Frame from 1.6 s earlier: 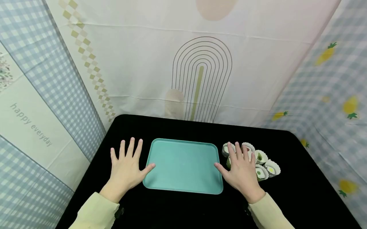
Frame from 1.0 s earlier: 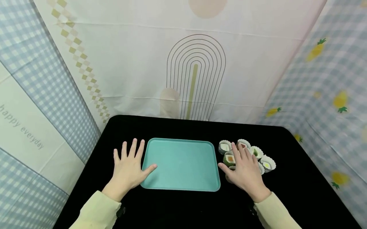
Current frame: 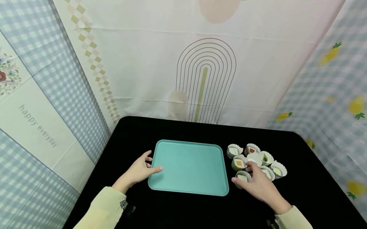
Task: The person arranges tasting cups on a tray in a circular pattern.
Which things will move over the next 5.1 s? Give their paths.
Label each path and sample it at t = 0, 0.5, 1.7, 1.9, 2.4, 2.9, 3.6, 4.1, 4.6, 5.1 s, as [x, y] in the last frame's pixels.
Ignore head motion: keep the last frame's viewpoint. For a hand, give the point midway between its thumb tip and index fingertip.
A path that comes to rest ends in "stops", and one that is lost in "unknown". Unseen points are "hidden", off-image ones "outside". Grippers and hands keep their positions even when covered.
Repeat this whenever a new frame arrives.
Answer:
paper cup with plain white cube: [243, 179] [242, 180] [240, 177] [230, 168] [207, 151] [195, 145] stops
right hand: [240, 170] [239, 175] [238, 175] [228, 166] [206, 151] [195, 146] [193, 146] [200, 148] [231, 152] [270, 166]

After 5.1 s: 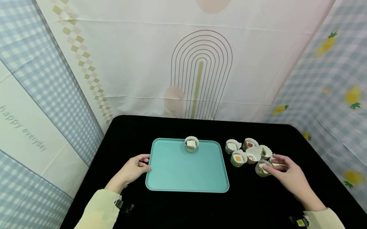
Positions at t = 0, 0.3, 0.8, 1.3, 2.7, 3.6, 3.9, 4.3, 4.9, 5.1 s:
paper cup with green-dotted white cube: [263, 169] [263, 169] [263, 169] [265, 168] [264, 169] [253, 163] [234, 159] [222, 153] [209, 152] [207, 153]
right hand: [270, 160] [276, 168] [272, 172] [266, 172] [265, 168] [249, 162] [233, 156] [219, 153] [207, 153] [206, 154]

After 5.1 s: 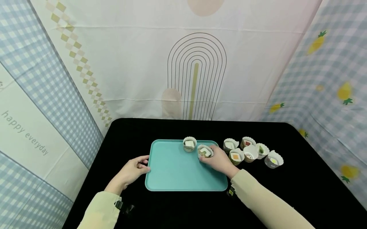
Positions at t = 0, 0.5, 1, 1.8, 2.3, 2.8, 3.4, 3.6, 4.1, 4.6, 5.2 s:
right hand: [204, 153] [203, 154] [203, 153] [204, 153] [205, 152] [229, 153] [245, 160] [244, 161] [240, 160] [237, 159] [234, 156]

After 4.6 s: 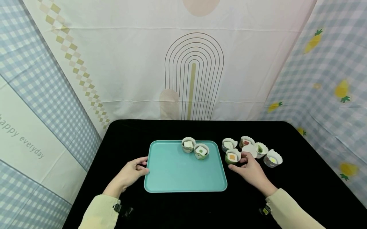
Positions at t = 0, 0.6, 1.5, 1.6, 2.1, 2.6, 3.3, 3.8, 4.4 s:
green paper cup with orange-topped cube: [233, 157] [231, 156] [232, 157] [231, 157] [219, 159] [212, 163] stops
right hand: [236, 158] [233, 156] [232, 156] [230, 156] [218, 159] [210, 162] [209, 163] [210, 162] [241, 153]

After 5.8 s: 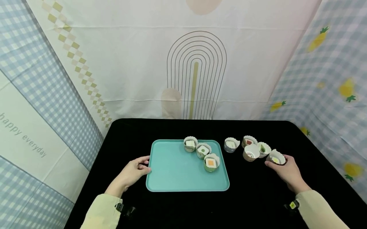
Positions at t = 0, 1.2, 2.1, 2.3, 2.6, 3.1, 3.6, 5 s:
gray paper cup with yellow-topped cube: [276, 159] [276, 159] [261, 151] [251, 153] [233, 159] [214, 174] [209, 179] [207, 176]
right hand: [271, 159] [271, 160] [259, 150] [249, 152] [231, 159] [212, 174] [208, 180] [213, 178]

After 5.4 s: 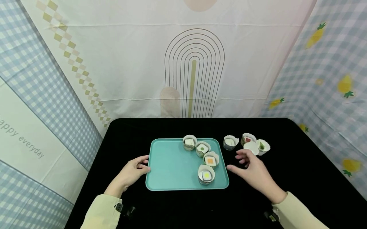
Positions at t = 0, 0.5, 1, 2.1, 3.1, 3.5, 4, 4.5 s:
brown paper cup with tall white liner: [251, 149] [251, 149] [251, 149] [249, 151] [248, 152] [232, 151] [213, 156] [199, 161]
right hand: [233, 159] [256, 152] [254, 156] [249, 151] [248, 152] [231, 152] [211, 156] [196, 162]

